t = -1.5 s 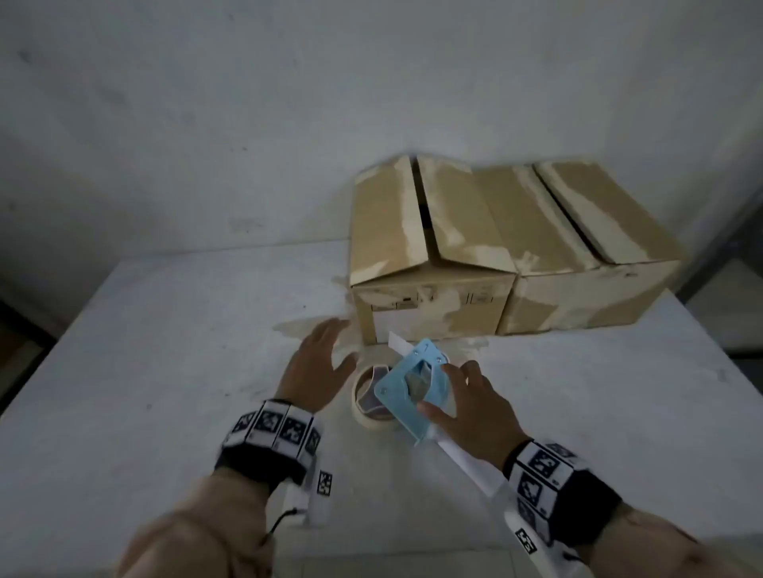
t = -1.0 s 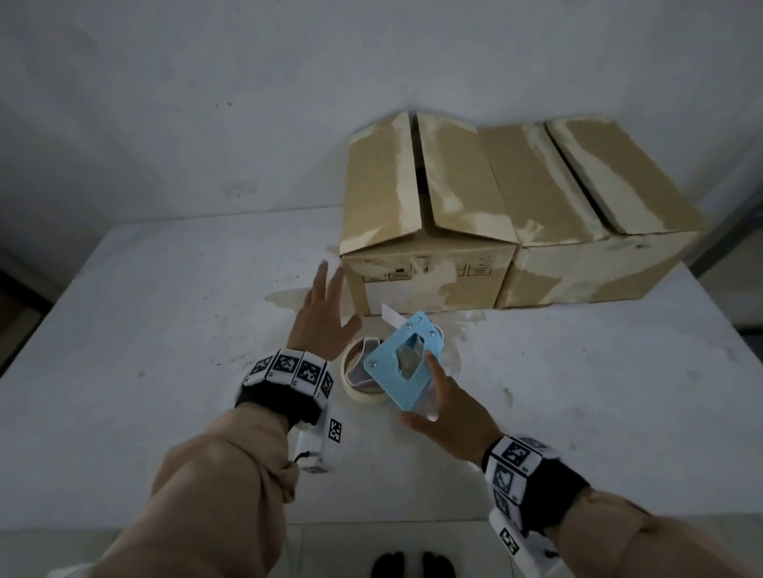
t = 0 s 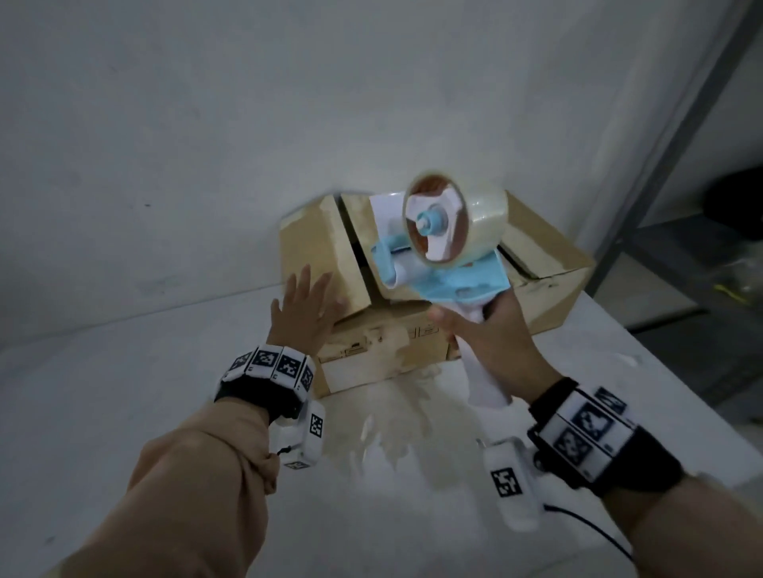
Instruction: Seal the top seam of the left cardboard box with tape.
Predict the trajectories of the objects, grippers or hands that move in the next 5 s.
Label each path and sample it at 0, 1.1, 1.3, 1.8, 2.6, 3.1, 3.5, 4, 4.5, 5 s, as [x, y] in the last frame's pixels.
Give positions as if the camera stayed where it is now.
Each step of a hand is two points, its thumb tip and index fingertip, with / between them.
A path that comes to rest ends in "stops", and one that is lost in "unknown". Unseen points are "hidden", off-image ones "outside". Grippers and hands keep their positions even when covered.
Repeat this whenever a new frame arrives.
blue and white tape dispenser: [447, 248] [438, 251] [443, 248] [424, 215] [321, 200] [293, 242] [299, 257] [276, 263] [281, 266] [293, 277]
cardboard box with white label: [364, 292] [326, 330] [337, 325] [351, 352] [331, 396] [326, 397] [312, 396] [304, 380] stops
left hand: [340, 297]/[327, 270] [308, 318]/[280, 285] [294, 299]/[246, 261] [307, 329]/[258, 293] [278, 343]/[268, 303] [281, 374]/[302, 334] [268, 363]/[302, 336] [246, 306]/[275, 323] [250, 304]/[261, 303] [249, 315]/[244, 311]
right hand: [426, 310]/[444, 281] [426, 288]/[440, 268] [427, 286]/[447, 266] [422, 252]/[429, 224] [323, 245]/[331, 245] [295, 276]/[315, 266] [302, 291]/[314, 280] [295, 298]/[290, 281] [299, 308]/[298, 283] [305, 327]/[314, 293]

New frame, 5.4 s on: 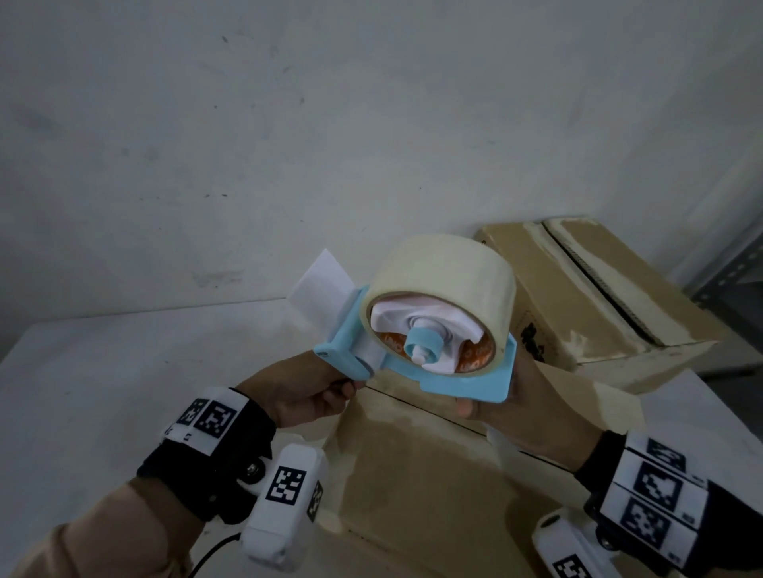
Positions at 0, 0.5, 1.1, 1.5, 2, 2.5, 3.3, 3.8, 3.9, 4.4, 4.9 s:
blue and white tape dispenser: [426, 331] [415, 328] [407, 327] [428, 341] [442, 357] [446, 354] [440, 362] stops
cardboard box with white label: [459, 467] [459, 467] [459, 467] [459, 467] [459, 467] [459, 467] [459, 467] [459, 467] [459, 467] [459, 467] [458, 486]
left hand: [358, 369]/[373, 371] [349, 358]/[360, 356] [331, 366]/[342, 365] [337, 346]/[343, 360] [309, 341]/[312, 357] [319, 346]/[316, 364] [338, 374]/[336, 394] [356, 395]/[350, 408] [353, 397]/[350, 403] [346, 406]/[346, 421] [374, 409]/[384, 398]
right hand: [445, 394]/[443, 344] [442, 391]/[436, 353] [439, 397]/[442, 338] [469, 399]/[457, 347] [486, 423]/[468, 379] [472, 414]/[468, 383] [468, 418]/[458, 377] [465, 418]/[450, 385] [462, 419]/[449, 385] [464, 422]/[451, 381] [464, 423]/[466, 398]

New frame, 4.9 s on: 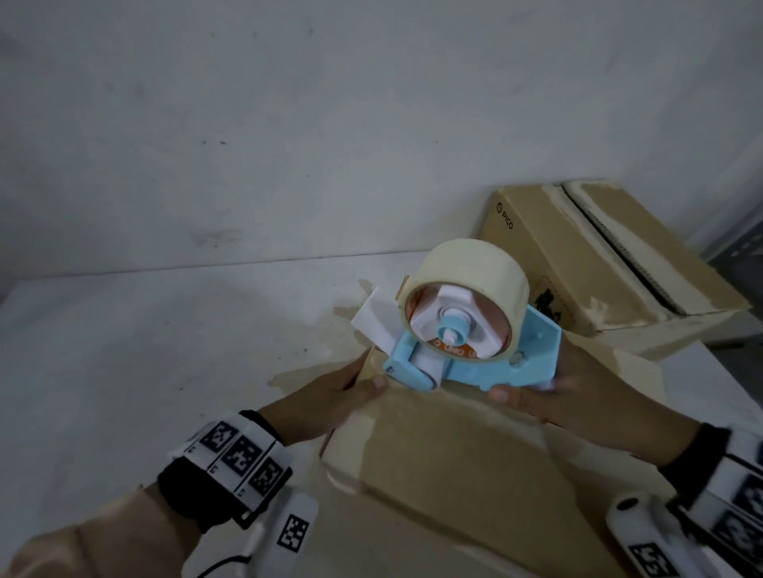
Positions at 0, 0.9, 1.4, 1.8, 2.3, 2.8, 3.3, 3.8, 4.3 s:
blue and white tape dispenser: [461, 324] [425, 299] [496, 346] [534, 359] [452, 298] [598, 359] [581, 355] [620, 400] [596, 433]
cardboard box with white label: [483, 450] [478, 452] [513, 475] [516, 466] [452, 415] [444, 392] [470, 390] [459, 370] [472, 374]
left hand: [391, 373]/[398, 362] [371, 350]/[372, 325] [372, 359]/[375, 320] [465, 403]/[451, 348] [387, 328]/[383, 299] [378, 324]/[381, 291] [551, 490]/[493, 361] [510, 459]/[462, 338] [531, 446]/[480, 347]
right hand: [495, 388]/[488, 363] [451, 362]/[446, 318] [525, 414]/[521, 383] [575, 442]/[565, 395] [486, 366]/[474, 307] [628, 442]/[627, 399] [609, 431]/[606, 381] [633, 487]/[670, 466] [603, 514]/[646, 467]

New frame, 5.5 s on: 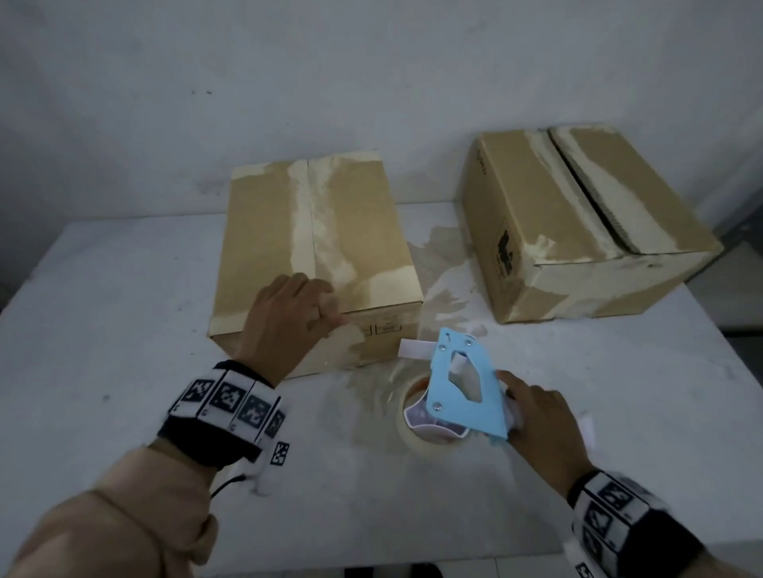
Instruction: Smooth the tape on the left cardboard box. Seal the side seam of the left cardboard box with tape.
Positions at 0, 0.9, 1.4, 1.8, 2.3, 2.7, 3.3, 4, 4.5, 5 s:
blue and white tape dispenser: [453, 393] [450, 349] [450, 349] [450, 349] [450, 349] [450, 349] [450, 349] [450, 349] [450, 349] [456, 402]
cardboard box with white label: [317, 262] [314, 258] [316, 263] [316, 274] [309, 277] [308, 263] [308, 250] stops
left hand: [347, 311]/[327, 307] [316, 255]/[317, 252] [289, 232]/[308, 204] [303, 222]/[302, 189] [306, 283]/[319, 248] [312, 314]/[304, 312] [295, 318]/[311, 311] [306, 298]/[312, 280] [302, 290]/[306, 290] [312, 283]/[303, 275]
right hand: [501, 450]/[495, 380] [393, 327]/[396, 300] [299, 316]/[323, 296] [310, 365]/[318, 309] [307, 351]/[323, 300] [296, 312]/[327, 291] [321, 317]/[318, 278] [351, 320]/[325, 290] [398, 333]/[396, 311] [465, 457]/[487, 374]

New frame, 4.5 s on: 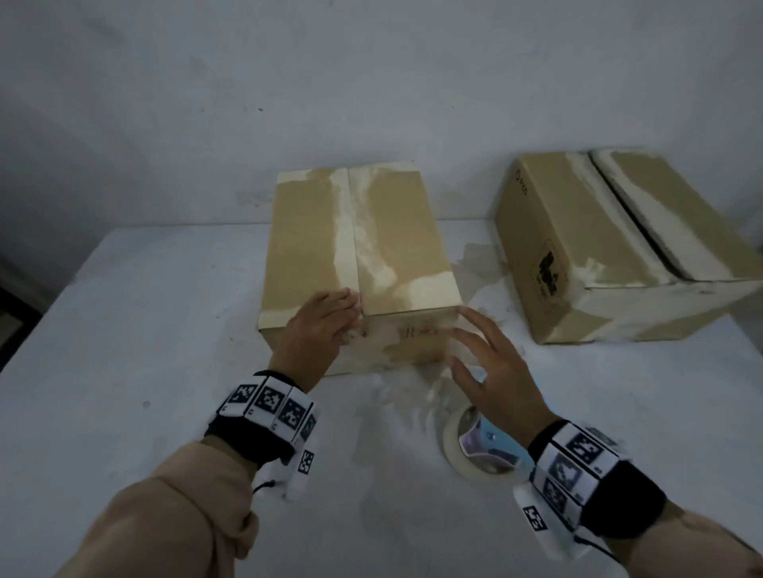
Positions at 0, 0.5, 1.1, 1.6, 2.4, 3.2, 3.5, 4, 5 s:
blue and white tape dispenser: [486, 443] [507, 426] [581, 350] [485, 236] [442, 208] [454, 222] [437, 235] [411, 240] [314, 288]
cardboard box with white label: [358, 268] [358, 268] [360, 267] [379, 283] [378, 302] stops
left hand: [359, 306]/[356, 305] [368, 299]/[354, 290] [341, 277]/[278, 255] [349, 298]/[297, 260] [361, 247]/[392, 263] [344, 255]/[394, 279] [360, 280]/[373, 289] [346, 286]/[355, 291] [306, 314]/[302, 314]
right hand: [451, 353]/[446, 330] [513, 482]/[532, 397] [651, 385]/[617, 345] [501, 279]/[510, 245] [483, 264]/[490, 230] [488, 265]/[488, 246] [478, 280]/[482, 247] [470, 303]/[483, 245] [383, 370]/[413, 270]

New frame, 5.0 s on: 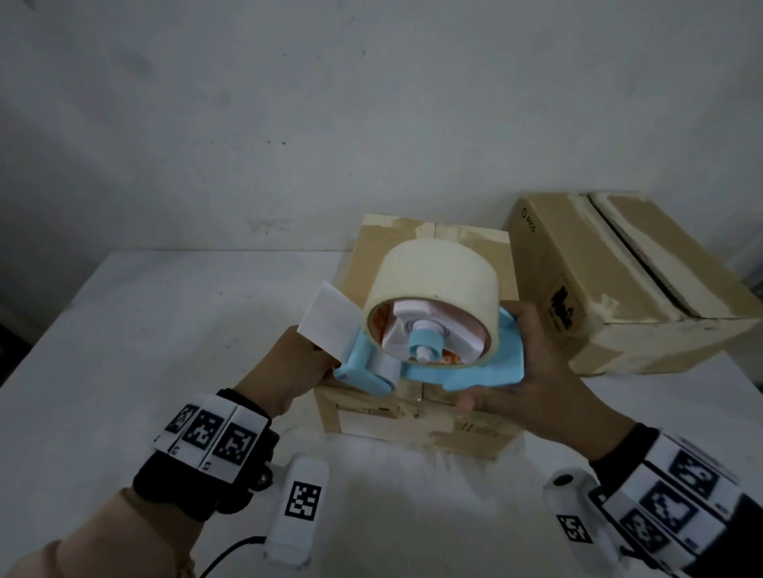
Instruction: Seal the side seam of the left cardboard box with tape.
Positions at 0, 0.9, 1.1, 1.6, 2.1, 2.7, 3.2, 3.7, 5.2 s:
blue and white tape dispenser: [429, 331] [385, 339] [384, 342] [383, 345] [383, 349] [383, 350] [349, 320] [477, 348] [585, 397]
cardboard box with white label: [427, 340] [427, 340] [427, 340] [427, 340] [427, 340] [427, 340] [423, 323] [416, 318] [442, 320]
left hand: [342, 347]/[344, 347] [295, 354]/[300, 365] [295, 357]/[300, 367] [299, 370]/[304, 384] [308, 374]/[310, 387] [309, 376]/[322, 392] [305, 352]/[323, 364] [323, 319]/[318, 353] [386, 332]/[344, 301]
right hand: [466, 409]/[488, 310] [430, 412]/[442, 322] [426, 413]/[439, 324] [422, 415]/[436, 327] [418, 418]/[435, 328] [421, 422]/[437, 335] [382, 372]/[401, 301] [509, 412]/[513, 335] [623, 482]/[641, 385]

